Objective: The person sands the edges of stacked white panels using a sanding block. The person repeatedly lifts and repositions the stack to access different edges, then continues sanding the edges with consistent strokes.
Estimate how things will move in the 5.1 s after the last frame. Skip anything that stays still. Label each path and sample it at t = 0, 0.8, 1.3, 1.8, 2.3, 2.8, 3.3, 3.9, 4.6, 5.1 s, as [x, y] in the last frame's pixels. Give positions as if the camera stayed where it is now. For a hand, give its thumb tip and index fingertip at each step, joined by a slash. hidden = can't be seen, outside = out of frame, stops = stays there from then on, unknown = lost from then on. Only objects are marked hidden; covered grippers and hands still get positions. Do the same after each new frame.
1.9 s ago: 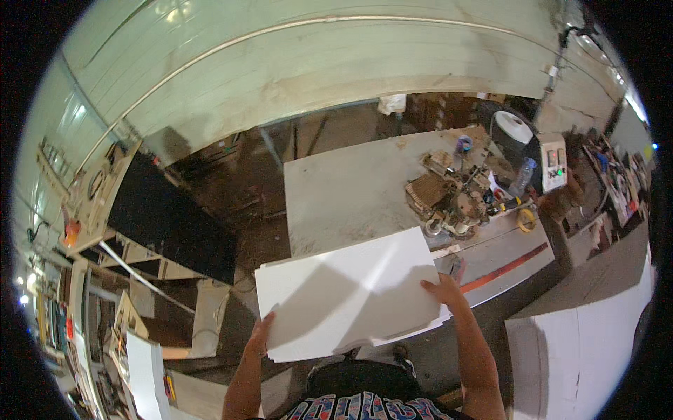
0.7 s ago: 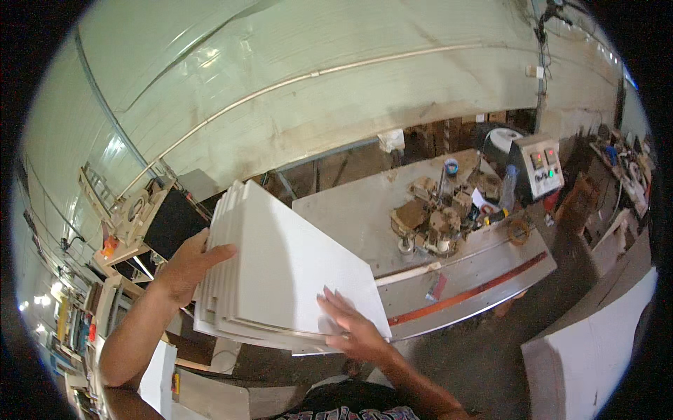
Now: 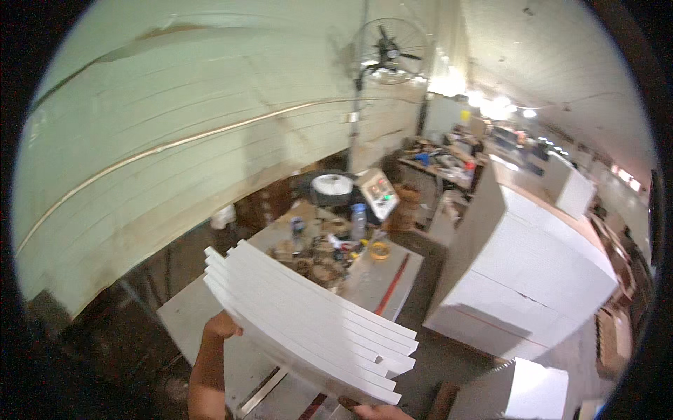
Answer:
stack of white panels: [305, 325] [287, 364] [305, 393] [296, 396] [291, 393] [286, 396] stops
left hand: [254, 329]/[250, 306] [245, 314]/[244, 313] [298, 345]/[283, 343] [250, 380]/[230, 367] outside outside outside outside outside outside
right hand: [342, 402]/[360, 366] [314, 398]/[352, 380] [340, 406]/[352, 406] [338, 401]/[345, 404] [339, 377]/[365, 352] [342, 354]/[349, 342] [336, 349]/[339, 339] [340, 350]/[341, 344] [372, 363]/[365, 353] [369, 361]/[356, 345]

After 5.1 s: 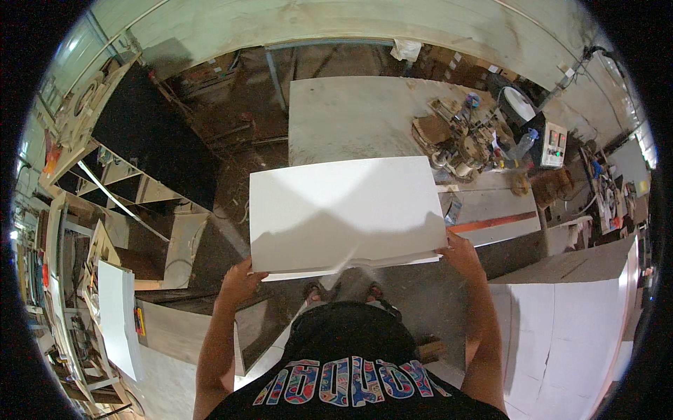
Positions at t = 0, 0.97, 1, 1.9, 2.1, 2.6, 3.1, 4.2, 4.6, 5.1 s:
left hand: [266, 275]/[261, 256] [269, 266]/[258, 255] [269, 267]/[257, 256] [272, 271]/[255, 259] [272, 269]/[256, 257] [275, 275]/[254, 255] [278, 284]/[256, 258] [282, 284]/[254, 254] [280, 287]/[256, 255] [274, 288]/[260, 257]
right hand: [437, 252]/[441, 229] [436, 251]/[442, 237] [436, 251]/[442, 237] [432, 249]/[440, 241] [433, 247]/[440, 241] [430, 253]/[441, 238] [426, 264]/[442, 240] [423, 256]/[437, 237] [421, 261]/[439, 236] [424, 269]/[443, 239]

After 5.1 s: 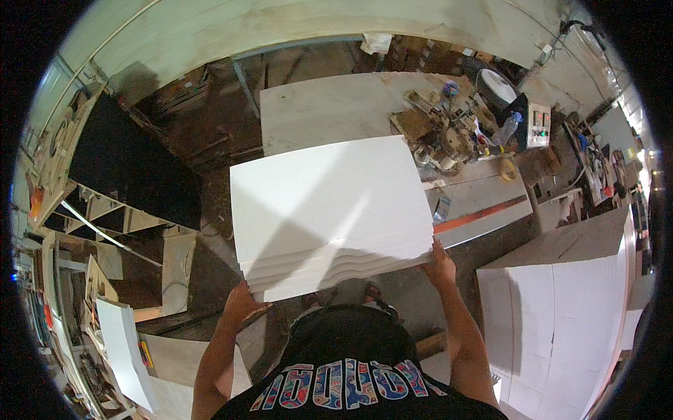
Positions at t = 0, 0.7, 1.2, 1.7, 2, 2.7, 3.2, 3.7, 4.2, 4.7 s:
left hand: [270, 308]/[252, 278] [263, 300]/[247, 269] [263, 299]/[251, 268] [274, 300]/[259, 270] [273, 300]/[258, 269] [262, 290]/[249, 264] [242, 228]/[241, 226] [249, 226]/[247, 229] [244, 244]/[244, 243] [247, 248]/[244, 247]
right hand: [418, 268]/[434, 237] [421, 265]/[432, 238] [421, 263]/[430, 238] [420, 257]/[429, 234] [414, 258]/[431, 235] [424, 251]/[426, 241] [414, 198]/[411, 206] [404, 201]/[410, 203] [400, 209]/[404, 208] [406, 209]/[412, 208]

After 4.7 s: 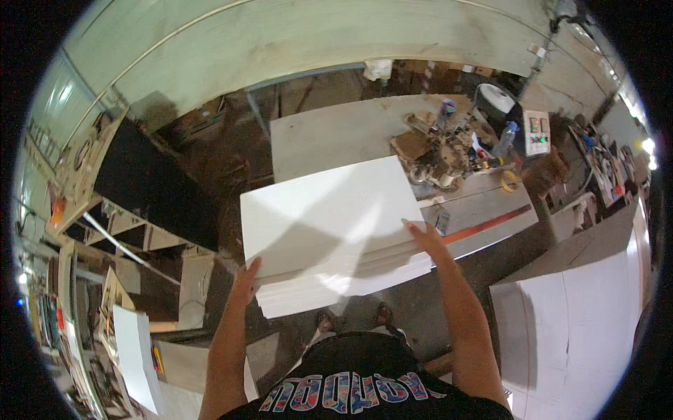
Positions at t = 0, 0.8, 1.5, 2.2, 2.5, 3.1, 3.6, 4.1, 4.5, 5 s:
left hand: [258, 264]/[257, 264] [281, 306]/[263, 295] [286, 316]/[259, 293] [284, 314]/[261, 294] [283, 311]/[263, 293] [289, 318]/[258, 295] [292, 317]/[261, 299] stops
right hand: [406, 226]/[414, 226] [423, 268]/[428, 251] [422, 272]/[428, 254] [422, 269]/[429, 255] [420, 274]/[429, 258] [424, 273]/[430, 259] [424, 270]/[429, 256] [419, 273]/[428, 254] [420, 272]/[427, 258] [419, 273]/[430, 262]

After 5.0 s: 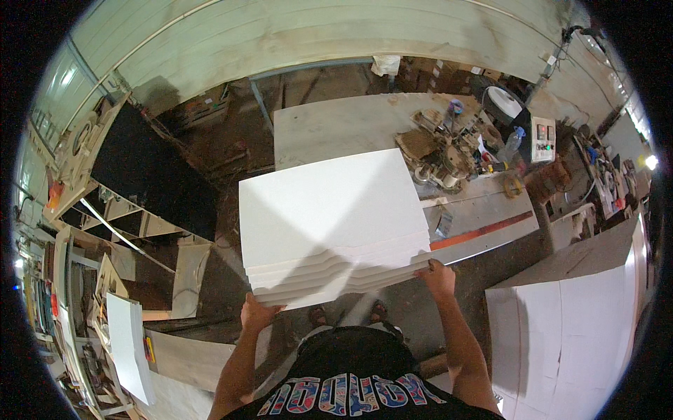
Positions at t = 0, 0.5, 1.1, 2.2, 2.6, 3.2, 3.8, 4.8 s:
dark sanding block: [444, 224] [444, 224] [444, 224] [444, 224] [444, 218] [377, 246] [342, 250] [313, 266]
left hand: [282, 310]/[256, 295] [287, 307]/[258, 294] [280, 304]/[258, 294] [267, 283]/[236, 280] [303, 239]/[297, 219] [309, 238]/[304, 219] [312, 243]/[309, 224] [325, 253]/[315, 232]
right hand: [418, 273]/[429, 263] [418, 266]/[431, 256] [414, 269]/[429, 260] [442, 236]/[453, 229] [440, 222]/[453, 216] [383, 260]/[382, 241] [346, 261]/[347, 243] [325, 265]/[315, 265]

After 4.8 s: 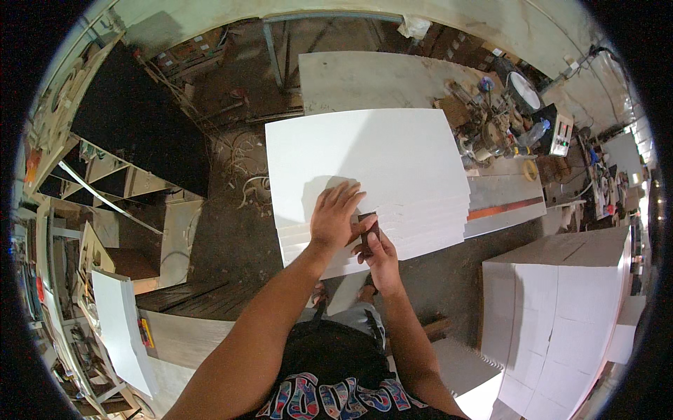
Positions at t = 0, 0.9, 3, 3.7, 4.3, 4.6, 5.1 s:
dark sanding block: [369, 232] [367, 235] [392, 215] [377, 224] [402, 214] [376, 236] [374, 236]
left hand: [373, 216]/[360, 192] [362, 210]/[359, 196] [346, 208]/[356, 188] [352, 204]/[354, 188] [356, 205]/[354, 189] stops
right hand: [377, 231]/[360, 230] [377, 235]/[362, 224] [379, 227]/[391, 209] [375, 234]/[380, 215] [390, 226]/[399, 207] [371, 246]/[379, 224] [369, 246]/[374, 226]

